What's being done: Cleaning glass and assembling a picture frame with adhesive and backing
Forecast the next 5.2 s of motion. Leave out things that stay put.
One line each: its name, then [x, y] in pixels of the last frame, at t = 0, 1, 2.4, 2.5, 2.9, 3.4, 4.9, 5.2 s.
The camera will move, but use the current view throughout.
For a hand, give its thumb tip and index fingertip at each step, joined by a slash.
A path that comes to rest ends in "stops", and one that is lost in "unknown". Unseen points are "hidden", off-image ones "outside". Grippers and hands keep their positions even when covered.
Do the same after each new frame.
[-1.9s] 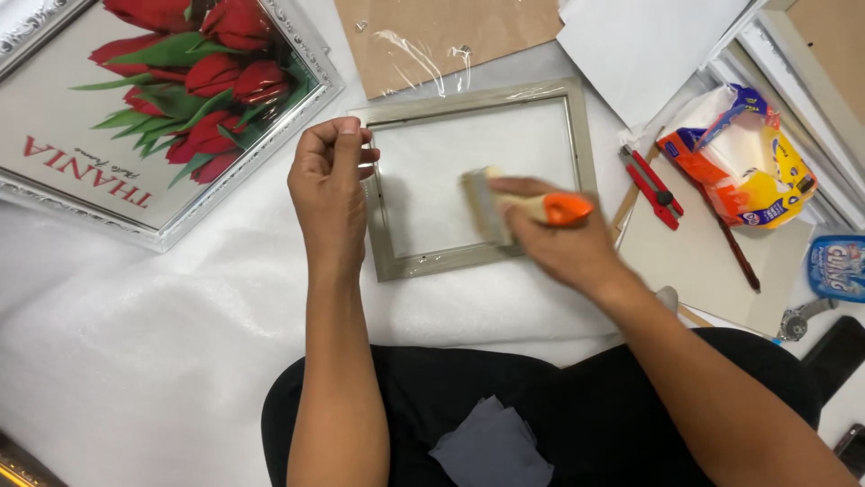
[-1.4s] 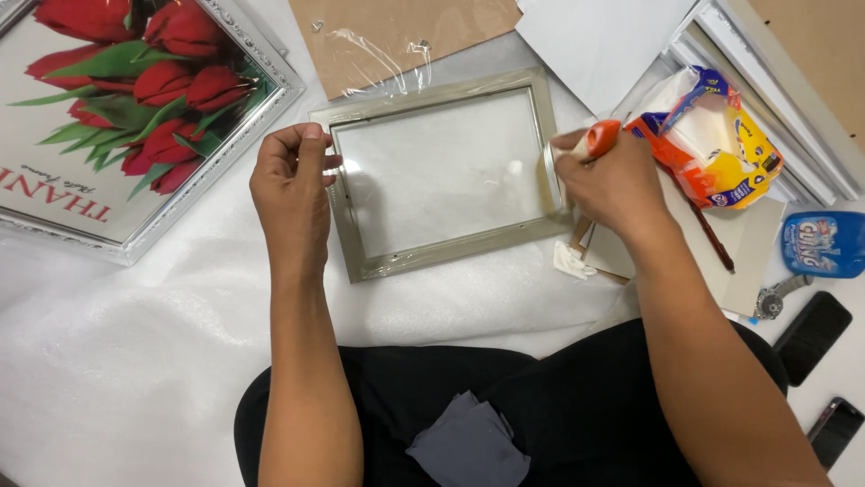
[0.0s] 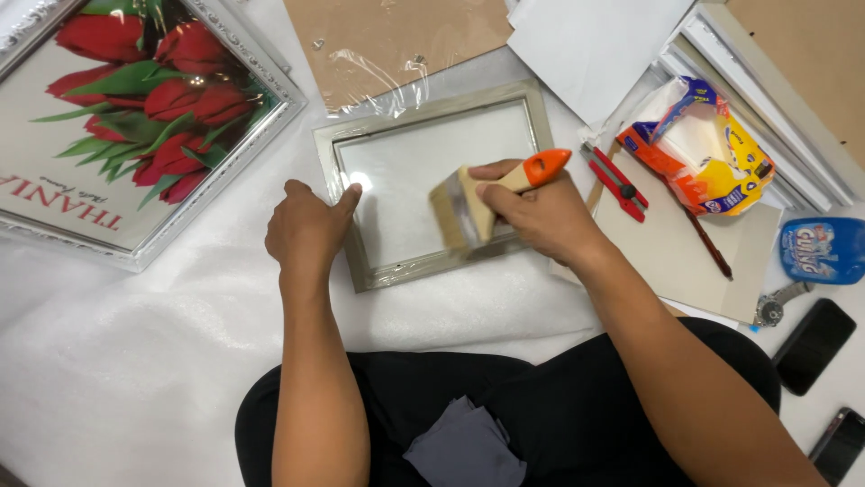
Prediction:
paintbrush with orange-tipped handle: [489, 193] [401, 152] [469, 210] [526, 195] [573, 168] [634, 178] [576, 203] [564, 197]
gray picture frame with glass: [438, 184] [410, 200] [435, 201] [432, 202] [428, 205] [433, 197] stops
left hand: [352, 191]/[305, 202] [240, 147]/[240, 136] [283, 131]/[266, 139] [284, 131]/[267, 138] [283, 134]/[268, 142] [464, 187]/[484, 199] [503, 267]/[469, 218] [502, 264]/[472, 213]
right hand: [483, 194]/[472, 172] [398, 152]/[391, 131] [472, 214]/[455, 193] [531, 196]/[513, 176] [573, 175]/[564, 153] [619, 109]/[610, 141] [568, 173]/[583, 186] [554, 167]/[571, 184]

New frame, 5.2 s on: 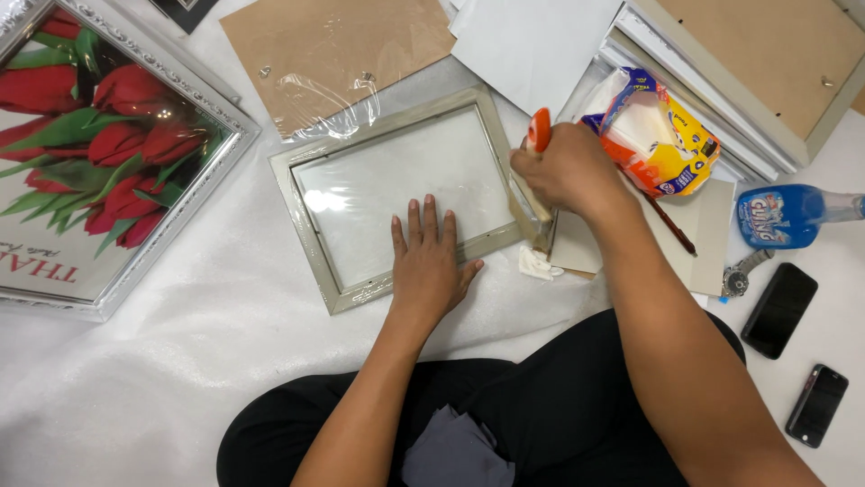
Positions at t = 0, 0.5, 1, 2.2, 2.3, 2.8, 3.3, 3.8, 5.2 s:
paintbrush with orange-tipped handle: [532, 189] [546, 181] [548, 199] [560, 171] [564, 171] [562, 175] [548, 201] [552, 184] [444, 204]
left hand: [482, 261]/[448, 214] [477, 259]/[439, 210] [473, 254]/[433, 205] [459, 253]/[454, 235] [461, 252]/[459, 228] [465, 263]/[458, 234] [464, 264]/[457, 235] [465, 259]/[463, 240] [485, 267]/[487, 263]
right hand: [520, 161]/[538, 176] [540, 151]/[549, 161] [539, 171]/[556, 182] [557, 132]/[575, 149] [567, 137]/[577, 151] [564, 143]/[570, 158] [543, 172]/[559, 176] [552, 156]/[564, 166] [434, 197]/[430, 190]

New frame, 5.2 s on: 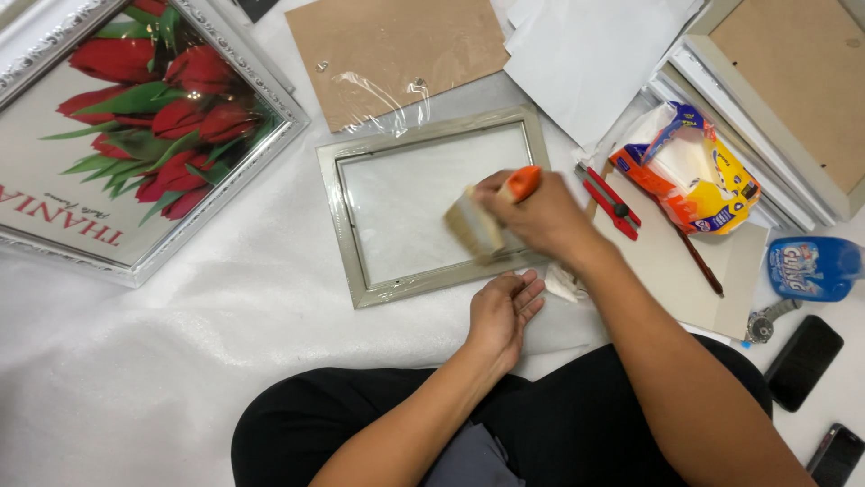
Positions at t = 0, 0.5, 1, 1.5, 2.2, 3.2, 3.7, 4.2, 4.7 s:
paintbrush with orange-tipped handle: [489, 210] [458, 228] [586, 169] [604, 216] [575, 163] [697, 170] [713, 178] [706, 178] [703, 176]
left hand: [517, 277]/[518, 273] [528, 275]/[535, 280] [532, 267]/[532, 267] [535, 269]/[534, 269] [536, 287]/[533, 282] [618, 288]/[588, 261] [603, 280]/[605, 256] [599, 281]/[573, 258] [587, 266]/[565, 270]
right hand: [481, 201]/[477, 194] [457, 235]/[445, 213] [573, 181]/[587, 174] [589, 236]/[593, 187] [569, 187]/[572, 159] [662, 182]/[647, 152] [680, 175]/[669, 150] stops

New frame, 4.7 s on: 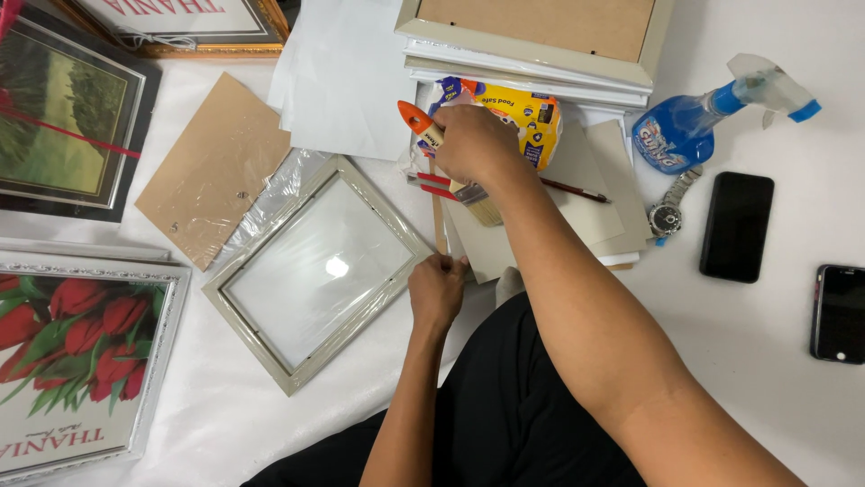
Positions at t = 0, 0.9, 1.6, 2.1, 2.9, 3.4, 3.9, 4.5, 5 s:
paintbrush with orange-tipped handle: [445, 156] [447, 139] [514, 171] [512, 170] [510, 172] [494, 178] stops
gray cardboard sheet: [547, 214] [463, 221] [452, 241] [446, 239] [244, 297] [248, 257] [307, 256] [321, 269] [324, 275]
left hand: [463, 260]/[456, 270] [439, 234]/[445, 256] [412, 249]/[418, 268] [417, 262]/[398, 243] [173, 404]/[152, 362] [187, 348]/[186, 339] [243, 341]/[248, 339] [251, 345]/[244, 351] [253, 343]/[248, 359]
right hand: [451, 155]/[442, 132] [465, 156]/[451, 139] [433, 205]/[453, 136] [436, 214]/[453, 142] [453, 183]/[453, 152] [331, 226]/[323, 175] [394, 225]/[394, 222] [388, 237]/[404, 203] [381, 248]/[403, 216]

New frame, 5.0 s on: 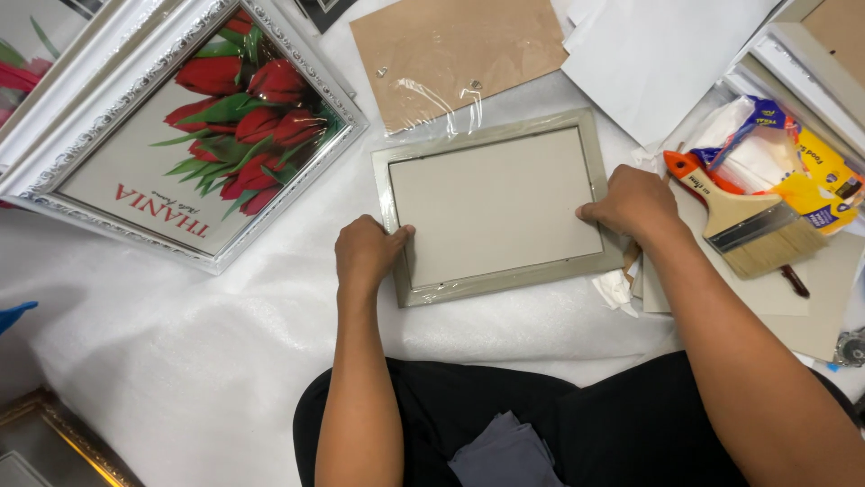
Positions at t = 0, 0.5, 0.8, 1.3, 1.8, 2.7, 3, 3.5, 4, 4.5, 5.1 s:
left hand: [410, 233]/[384, 245] [409, 237]/[384, 246] [409, 234]/[385, 244] [409, 233]/[385, 244] [409, 233]/[384, 244] [450, 245]/[419, 242] [444, 235]/[401, 206] [447, 225]/[400, 203] [449, 222]/[404, 200] [438, 214]/[397, 197] [487, 277]/[456, 196]
right hand: [588, 215]/[616, 197] [593, 215]/[617, 193] [593, 217]/[618, 195] [591, 214]/[615, 197] [592, 214]/[616, 196] [573, 215]/[601, 183] [547, 257]/[555, 162] [545, 262]/[555, 163] [546, 259]/[551, 165] [547, 252]/[552, 161] [542, 253]/[545, 164]

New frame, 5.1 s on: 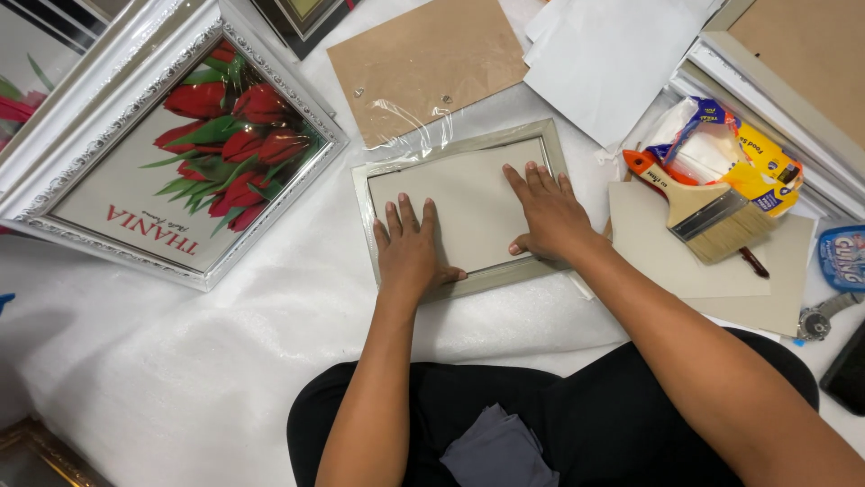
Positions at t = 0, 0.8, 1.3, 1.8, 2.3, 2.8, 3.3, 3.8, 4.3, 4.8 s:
gray cardboard sheet: [466, 211] [469, 211] [466, 216] [469, 215] [468, 212] [471, 212] [467, 196] [465, 184] [449, 194] [629, 197]
left hand: [461, 278]/[428, 203] [473, 280]/[429, 202] [488, 273]/[430, 201] [478, 253]/[439, 193] [473, 265]/[422, 188] [483, 273]/[454, 189] [478, 251]/[476, 226] [462, 213]/[429, 181] [345, 201]/[370, 208] [520, 213]/[508, 207]
right hand: [512, 252]/[509, 170] [504, 223]/[515, 169] [516, 250]/[503, 185] [523, 268]/[491, 200] [520, 263]/[491, 193] [520, 265]/[485, 202] [516, 225]/[501, 200] [522, 186]/[519, 174] [525, 197]/[515, 189] [561, 186]/[573, 118]

